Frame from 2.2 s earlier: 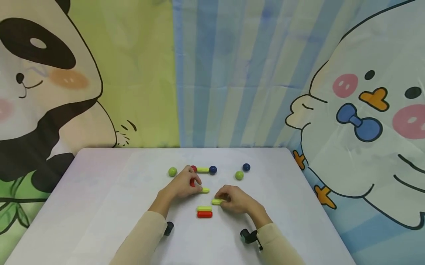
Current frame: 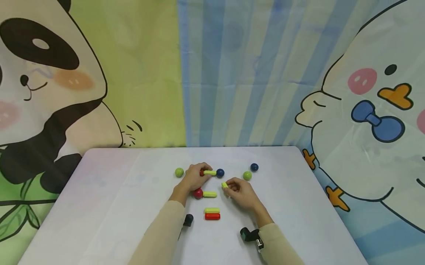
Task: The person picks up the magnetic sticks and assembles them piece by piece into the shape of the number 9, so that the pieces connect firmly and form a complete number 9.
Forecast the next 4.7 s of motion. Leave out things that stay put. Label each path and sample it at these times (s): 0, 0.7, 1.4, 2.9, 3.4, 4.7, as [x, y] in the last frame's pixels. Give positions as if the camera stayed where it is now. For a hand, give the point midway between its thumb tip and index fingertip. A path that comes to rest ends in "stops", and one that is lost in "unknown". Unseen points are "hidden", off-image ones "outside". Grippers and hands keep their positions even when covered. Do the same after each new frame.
left hand: [209, 173] [208, 174] [208, 174] [208, 173] [206, 180] [205, 197]
right hand: [223, 188] [220, 184] [220, 183] [241, 168] [250, 164] [256, 170]

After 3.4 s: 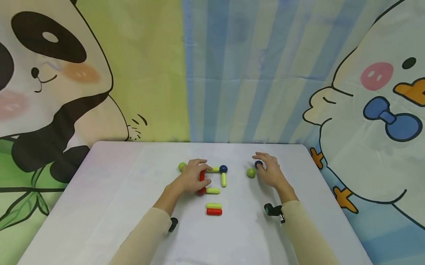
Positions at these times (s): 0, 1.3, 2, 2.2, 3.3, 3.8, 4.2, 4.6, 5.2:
dark blue magnetic ball: [259, 164] [262, 169] [263, 174] [263, 173] [239, 182] [229, 186] [225, 190] stops
left hand: [209, 176] [208, 193] [211, 193] [211, 193] [212, 191] [212, 191] [211, 191] [214, 192] [216, 192]
right hand: [254, 161] [260, 168] [261, 174] [261, 173] [236, 184] [227, 188] [223, 191] [223, 190] [227, 181]

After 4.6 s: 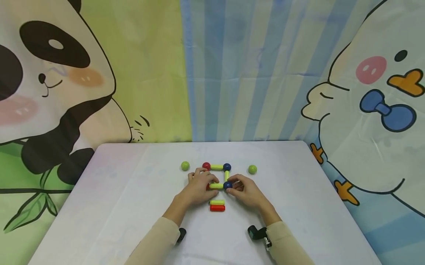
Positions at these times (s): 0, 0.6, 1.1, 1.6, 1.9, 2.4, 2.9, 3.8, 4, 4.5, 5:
left hand: [216, 188] [218, 189] [218, 189] [218, 188] [214, 187] [212, 186] [212, 187] [211, 180] [211, 182] stops
right hand: [226, 187] [228, 178] [227, 177] [227, 176] [226, 175] [226, 175] [226, 177] [226, 174] [228, 174] [221, 186] [215, 202]

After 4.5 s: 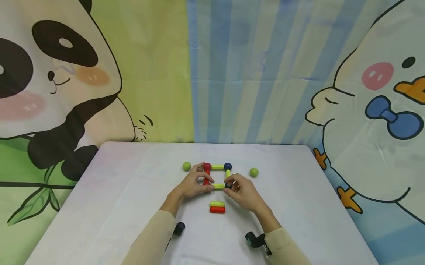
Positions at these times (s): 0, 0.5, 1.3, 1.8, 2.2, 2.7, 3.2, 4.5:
yellow-green magnetic stick: [217, 204] [217, 204] [216, 203] [222, 203] [227, 199] [231, 197] [230, 195] [231, 192]
right hand: [223, 187] [216, 204] [214, 206] [219, 206] [224, 201] [229, 199] [228, 196] [231, 185]

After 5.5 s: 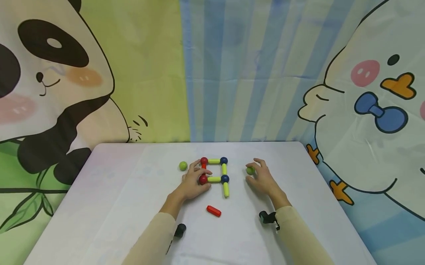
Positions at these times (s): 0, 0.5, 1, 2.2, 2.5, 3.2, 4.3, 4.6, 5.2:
green magnetic ball: [250, 170] [252, 175] [255, 182] [244, 195] [241, 197] [231, 198] stops
left hand: [210, 181] [220, 183] [226, 187] [228, 189] [228, 189] [228, 187] [219, 179] [214, 181] [209, 185]
right hand: [246, 172] [248, 177] [249, 183] [242, 196] [238, 198] [230, 199] [225, 200] stops

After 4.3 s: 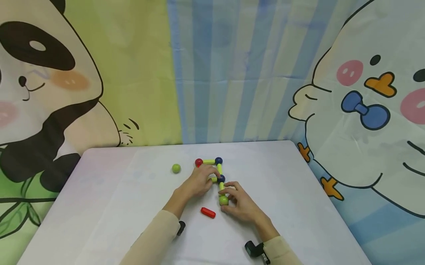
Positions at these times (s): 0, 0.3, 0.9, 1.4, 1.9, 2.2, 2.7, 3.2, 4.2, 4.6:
red magnetic stick: [208, 213] [208, 213] [208, 213] [208, 213] [208, 213] [208, 213] [208, 213] [208, 214] [208, 201] [210, 201]
left hand: [212, 180] [208, 182] [202, 186] [197, 194] [202, 206] [204, 211] [206, 216] [209, 218] [209, 204] [211, 203]

